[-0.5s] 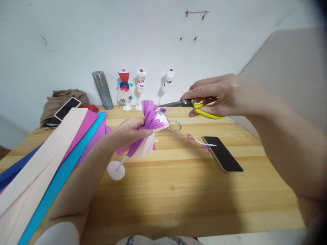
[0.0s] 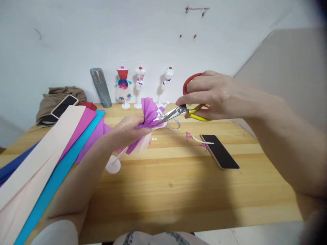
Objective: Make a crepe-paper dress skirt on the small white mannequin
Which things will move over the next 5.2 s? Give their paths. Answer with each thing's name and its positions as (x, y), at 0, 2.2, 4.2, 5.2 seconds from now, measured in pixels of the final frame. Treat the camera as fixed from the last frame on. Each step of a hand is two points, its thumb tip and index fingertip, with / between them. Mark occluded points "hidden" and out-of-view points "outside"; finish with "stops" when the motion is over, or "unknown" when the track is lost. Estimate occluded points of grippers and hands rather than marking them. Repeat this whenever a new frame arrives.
scissors with yellow and red handles: (183, 110) (142, 121) (142, 119) (143, 117)
small white mannequin with purple crepe-paper dress: (145, 128) hidden (130, 110) (131, 109)
right hand: (181, 110)/(178, 108) (141, 134)/(138, 118) (143, 131)/(142, 118) (143, 129)/(142, 117)

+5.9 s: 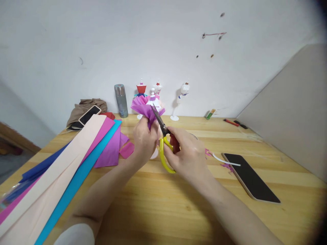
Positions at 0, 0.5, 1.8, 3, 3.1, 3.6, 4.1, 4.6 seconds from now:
scissors with yellow and red handles: (164, 130) (165, 129) (212, 136) (202, 135) (201, 134) stops
small white mannequin with purple crepe-paper dress: (152, 121) (153, 122) (163, 137) (164, 141) stops
left hand: (155, 119)/(153, 127) (158, 119)/(156, 129) (172, 137)/(172, 137) (175, 143)/(168, 145) (176, 143)/(170, 144) (177, 142)/(171, 143) (178, 142)/(171, 144) (177, 142)/(169, 145)
right hand: (164, 139)/(163, 131) (167, 139)/(163, 131) (205, 147)/(197, 128) (199, 144)/(189, 131) (199, 143)/(189, 129) (200, 142)/(190, 129) (199, 142)/(191, 130) (201, 140)/(191, 133)

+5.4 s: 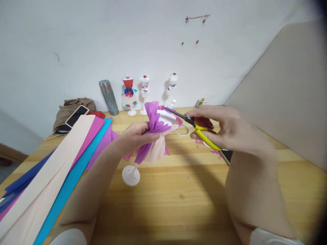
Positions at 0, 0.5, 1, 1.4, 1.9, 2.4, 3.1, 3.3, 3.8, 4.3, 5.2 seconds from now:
scissors with yellow and red handles: (191, 122) (184, 119) (181, 122) (180, 122) (181, 122) (190, 118) (188, 128) (187, 129) (186, 129) (187, 131) (189, 126)
small white mannequin with purple crepe-paper dress: (152, 135) (153, 128) (153, 127) (153, 127) (153, 128) (150, 129) (149, 139) stops
left hand: (163, 135)/(158, 138) (162, 127)/(161, 130) (161, 125)/(161, 126) (162, 126)/(161, 126) (162, 127)/(161, 127) (159, 127)/(156, 130) (157, 141)/(149, 145) (156, 144)/(149, 148) (157, 147)/(150, 150) (157, 147)/(150, 150) (156, 143)/(150, 147)
right hand: (188, 129)/(182, 123) (183, 129)/(180, 122) (179, 130)/(173, 126) (178, 130)/(173, 127) (180, 129)/(172, 126) (184, 130)/(181, 121) (189, 133)/(180, 128) (185, 136)/(179, 130) (187, 133)/(179, 131) (189, 134)/(181, 134) (192, 127)/(181, 125)

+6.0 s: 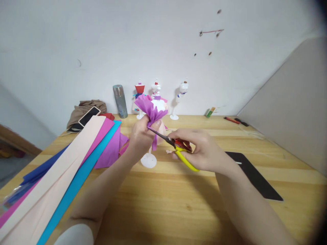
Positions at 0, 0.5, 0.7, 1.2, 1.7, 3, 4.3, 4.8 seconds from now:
scissors with yellow and red handles: (172, 142) (177, 130) (178, 132) (194, 120) (200, 129) (195, 143) (196, 145) (198, 145)
small white mannequin with purple crepe-paper dress: (154, 125) (155, 123) (154, 123) (154, 127) (152, 144) (153, 154) (153, 156) (153, 156)
left hand: (159, 121)/(157, 124) (158, 123)/(157, 127) (159, 123)/(157, 127) (159, 125)/(158, 129) (160, 147)/(151, 148) (159, 158)/(154, 160) (162, 164)/(157, 165) (163, 164)/(154, 165)
right hand: (170, 149)/(170, 145) (178, 137)/(173, 130) (177, 138)/(173, 131) (185, 130)/(187, 121) (198, 137)/(189, 127) (199, 143)/(187, 136) (206, 143)/(191, 135) (203, 149)/(195, 137)

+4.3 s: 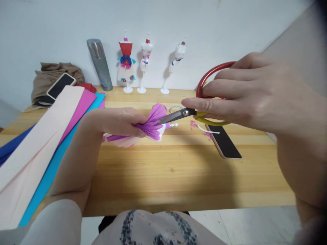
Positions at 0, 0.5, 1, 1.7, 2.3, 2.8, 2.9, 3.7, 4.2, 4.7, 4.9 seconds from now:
scissors with yellow and red handles: (190, 113) (192, 113) (187, 116) (187, 117) (187, 117) (189, 112) (201, 95) (235, 60) (164, 92) (182, 75) (171, 85)
small white mannequin with purple crepe-paper dress: (141, 129) (141, 129) (142, 129) (141, 130) (142, 130) (143, 128) (143, 125) (137, 85) (133, 85) (136, 86) (138, 87)
left hand: (151, 135)/(146, 138) (152, 136)/(142, 138) (156, 137)/(146, 141) (157, 139)/(142, 142) (153, 139)/(141, 143) (148, 134)/(144, 137) (149, 130)/(151, 133) (143, 80)/(142, 83) (140, 80)/(137, 88) (141, 82)/(140, 90) (143, 84)/(143, 91)
right hand: (204, 109)/(186, 102) (198, 117)/(189, 105) (196, 116)/(181, 108) (197, 113)/(181, 109) (182, 104)/(186, 108) (187, 111)/(184, 103) (198, 98)/(189, 90) (262, 71)/(198, 63) (147, 108)/(149, 85) (158, 91)/(167, 75) (154, 97)/(163, 89)

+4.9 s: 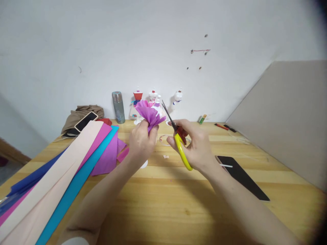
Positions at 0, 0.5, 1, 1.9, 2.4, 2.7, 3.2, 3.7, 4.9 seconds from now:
scissors with yellow and red handles: (175, 128) (166, 128) stops
right hand: (164, 136)/(169, 130) (160, 138)/(161, 131) (160, 138)/(161, 131) (162, 137)/(164, 129) (163, 139)/(163, 131) (164, 139)/(163, 133) (160, 138)/(163, 130) stops

